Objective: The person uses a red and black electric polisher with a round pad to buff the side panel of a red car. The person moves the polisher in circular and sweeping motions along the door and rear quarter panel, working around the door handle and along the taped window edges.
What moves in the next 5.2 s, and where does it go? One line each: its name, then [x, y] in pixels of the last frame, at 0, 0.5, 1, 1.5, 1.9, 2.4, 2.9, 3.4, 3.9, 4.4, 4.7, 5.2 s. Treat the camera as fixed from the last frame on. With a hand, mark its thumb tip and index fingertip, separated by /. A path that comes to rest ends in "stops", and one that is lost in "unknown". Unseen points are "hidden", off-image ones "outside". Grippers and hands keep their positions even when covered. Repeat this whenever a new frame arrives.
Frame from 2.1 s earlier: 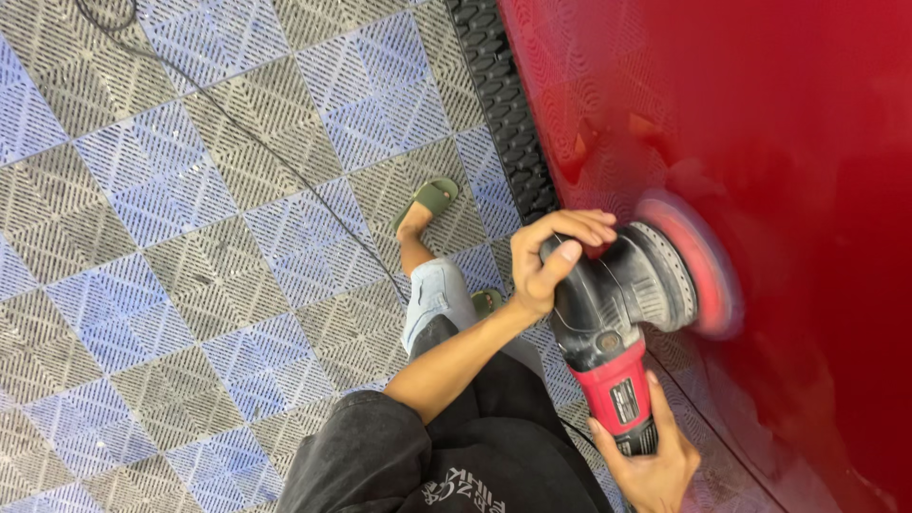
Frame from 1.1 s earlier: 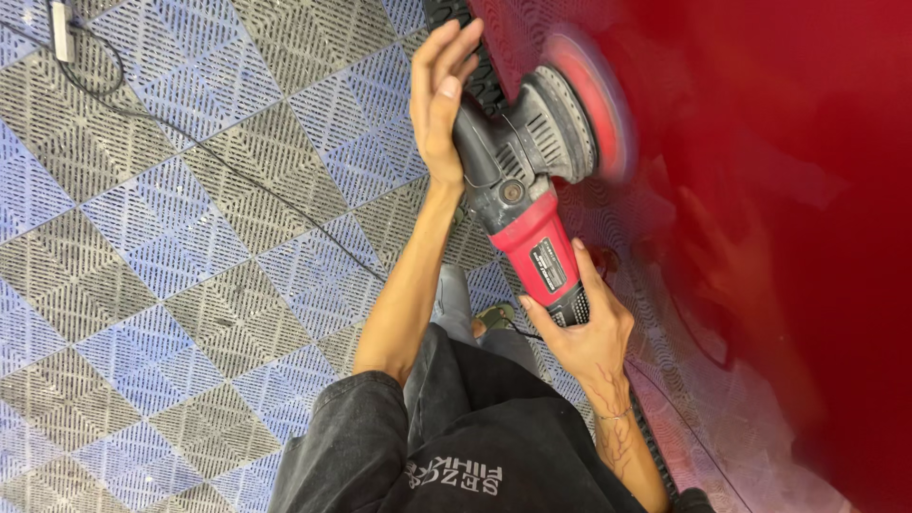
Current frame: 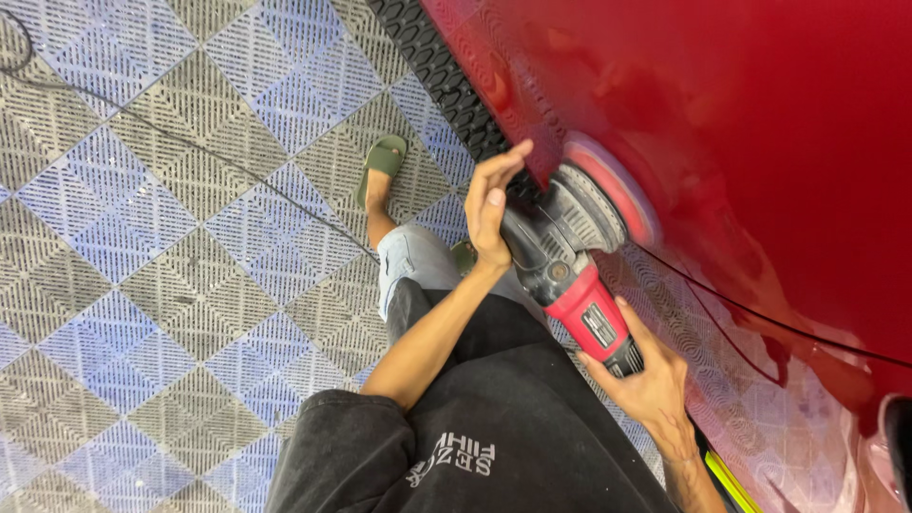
red and black electric polisher: [564, 259] [623, 281] [654, 262] [566, 230] [613, 260] [720, 242] [580, 198] [615, 214] [714, 205] [563, 160] [526, 134] [658, 158]
left hand: [498, 193]/[514, 158] [554, 205]/[560, 172] [587, 166]/[594, 124] [500, 160]/[493, 115] [550, 186]/[534, 114] [685, 129]/[670, 32] [512, 108]/[509, 56] [545, 103]/[538, 30] [680, 42]/outside [486, 54]/outside [451, 32]/outside outside
right hand: [582, 354]/[623, 296] [633, 394]/[678, 323] [658, 394]/[711, 314] [582, 332]/[622, 270] [617, 373]/[663, 306] [684, 401]/[748, 316] [591, 308]/[637, 242] [607, 342]/[661, 270] [660, 377]/[727, 286] [574, 284]/[628, 216] [544, 253]/[590, 185] [619, 331]/[686, 239]

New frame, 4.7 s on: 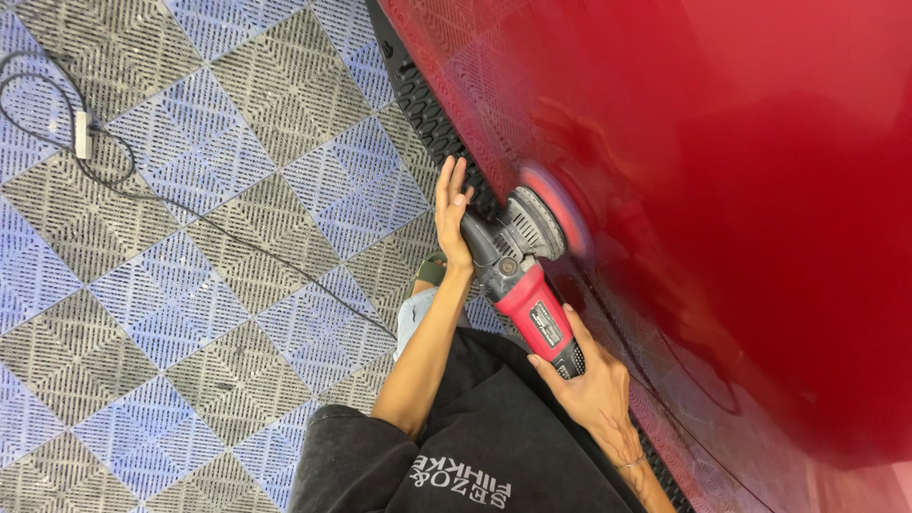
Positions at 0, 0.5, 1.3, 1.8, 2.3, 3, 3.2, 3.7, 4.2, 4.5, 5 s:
red and black electric polisher: [516, 262] [594, 298] [504, 235] [536, 264] [863, 324] [678, 337] [718, 381] [910, 485] [656, 380] [750, 426] [800, 444]
left hand: [457, 194]/[447, 154] [529, 199]/[504, 115] [435, 150]/[418, 103] [440, 143]/[447, 72] unknown
right hand: [534, 358]/[570, 303] [594, 432]/[645, 354] [527, 352]/[571, 287] [553, 408]/[606, 327] [688, 499]/[749, 353] [619, 477]/[679, 376] outside/[712, 413] outside/[746, 434] [603, 486]/[651, 396] outside/[708, 430] outside/[703, 420]

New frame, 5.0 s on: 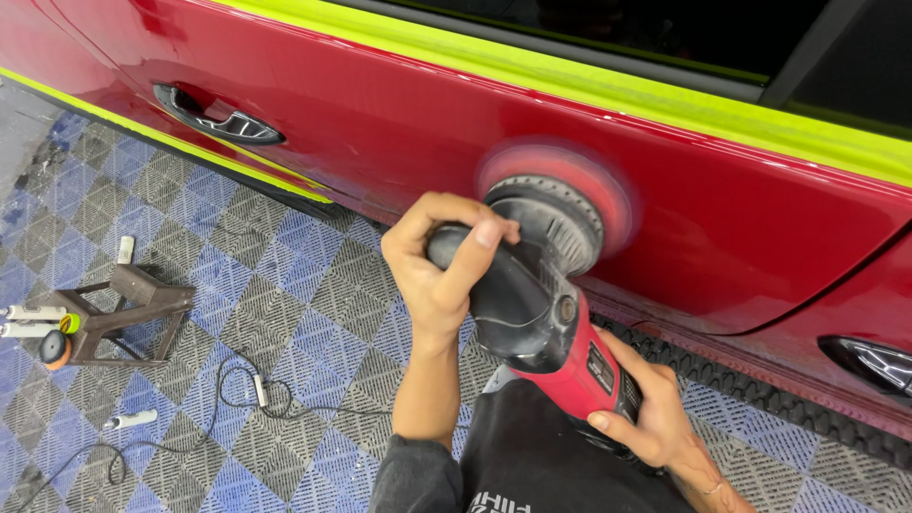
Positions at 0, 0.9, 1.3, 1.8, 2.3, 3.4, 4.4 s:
red and black electric polisher: [547, 299] [551, 311] [573, 307] [560, 335] [636, 310] [378, 192] [266, 127]
left hand: [486, 226]/[481, 227] [476, 244]/[478, 247] [509, 234]/[509, 236] [482, 300]/[489, 298] [613, 270]/[594, 252] [254, 73]/[237, 62] outside
right hand: [592, 417]/[596, 329] [611, 430]/[610, 341] [615, 422]/[613, 333] [631, 427]/[626, 349] [683, 437]/[674, 342] [452, 342]/[465, 242] [375, 332]/[392, 196]

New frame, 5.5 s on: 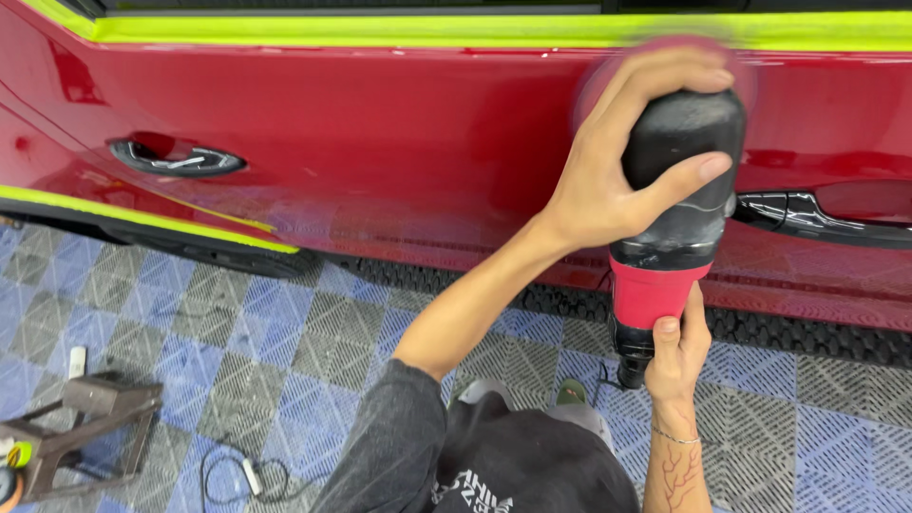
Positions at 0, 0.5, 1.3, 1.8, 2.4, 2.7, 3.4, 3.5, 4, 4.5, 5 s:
red and black electric polisher: [670, 207] [614, 205] [464, 150] [457, 152] [442, 157] [421, 155] [372, 157] [360, 155] [341, 166] [398, 216] [485, 238]
left hand: [715, 162]/[707, 91] [645, 123]/[624, 69] [421, 50]/outside [410, 35]/outside [393, 46]/outside [367, 47]/outside [294, 49]/outside [270, 53]/outside [236, 70]/[207, 0] [321, 147]/[294, 85] [455, 198]/[434, 151]
right hand: [667, 317]/[681, 264] [631, 304]/[646, 243] [505, 263]/[535, 196] [498, 261]/[527, 193] [483, 266]/[513, 198] [467, 264]/[499, 197] [425, 267]/[461, 199] [413, 269]/[450, 200] [404, 276]/[435, 204] [451, 308]/[477, 244] [513, 313]/[541, 259]

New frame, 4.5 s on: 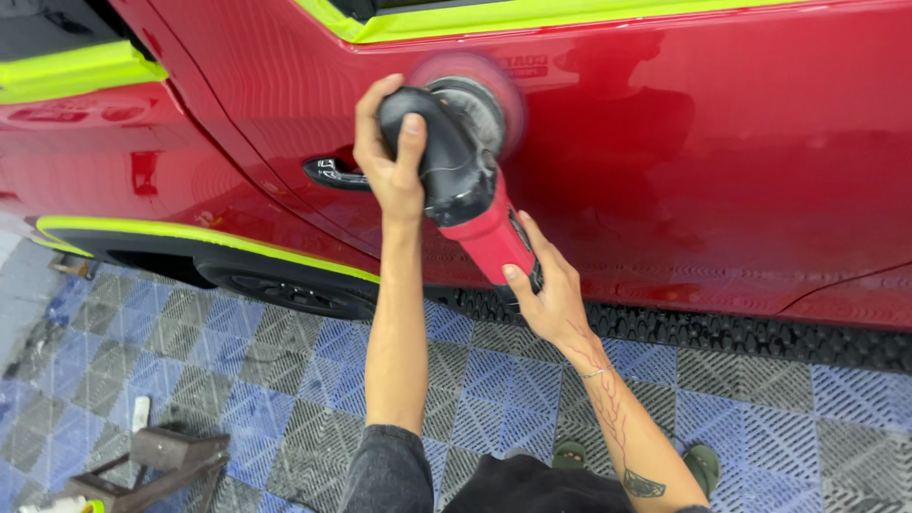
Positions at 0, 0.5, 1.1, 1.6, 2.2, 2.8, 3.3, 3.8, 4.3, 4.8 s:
red and black electric polisher: [465, 178] [534, 201] [417, 181] [387, 180] [402, 179] [373, 173] [303, 144] [348, 130] [427, 137] [478, 149]
left hand: [415, 114]/[396, 75] [514, 150]/[497, 117] [366, 124]/[347, 86] [326, 124]/[309, 88] [347, 119]/[330, 85] [313, 112]/[297, 77] [228, 76]/[218, 40] [281, 32]/outside [383, 34]/[379, 2] [447, 49]/[445, 19]
right hand: [505, 263]/[526, 211] [558, 278]/[581, 235] [457, 259]/[482, 211] [434, 261]/[456, 209] [445, 261]/[470, 212] [416, 255]/[442, 206] [353, 233]/[383, 180] [388, 221]/[420, 172] [457, 224]/[488, 176] [504, 235]/[532, 188]

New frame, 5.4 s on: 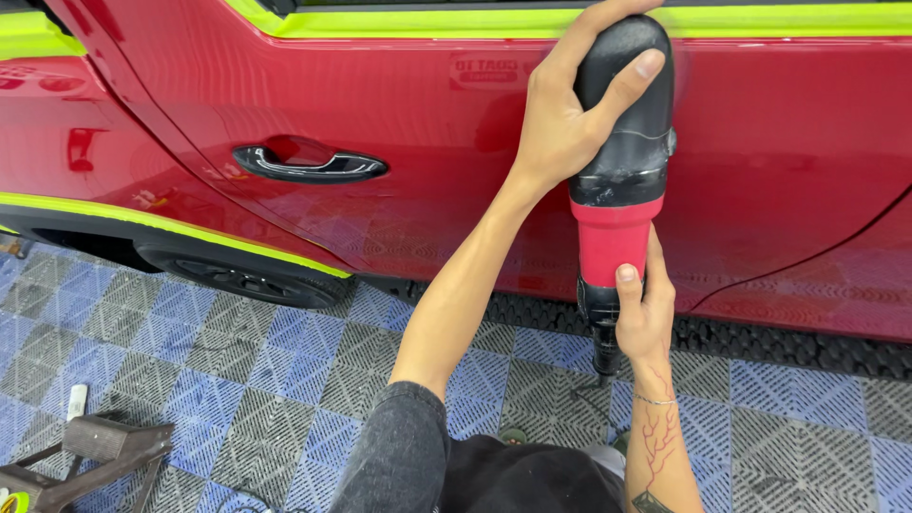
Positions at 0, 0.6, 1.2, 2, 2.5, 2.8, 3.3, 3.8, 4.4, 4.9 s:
red and black electric polisher: [621, 171] [719, 185] [847, 163] [804, 210] [752, 236] [725, 241] [664, 253] [614, 256] [535, 267] [548, 287]
left hand: [652, 69]/[646, 21] [782, 83]/[776, 35] outside [870, 180]/[870, 139] [803, 216]/[799, 174] [766, 228]/[759, 187] [687, 244]/[671, 202] [615, 247]/[590, 209] [507, 268]/[477, 232] [529, 302]/[500, 262]
right hand: [625, 262]/[639, 216] [713, 276]/[715, 231] [837, 255]/[821, 218] [807, 305]/[784, 277] [757, 329]/[742, 305] [741, 330]/[728, 295] [685, 340]/[683, 298] [635, 340]/[643, 292] [562, 346]/[573, 289] [577, 352]/[588, 302]

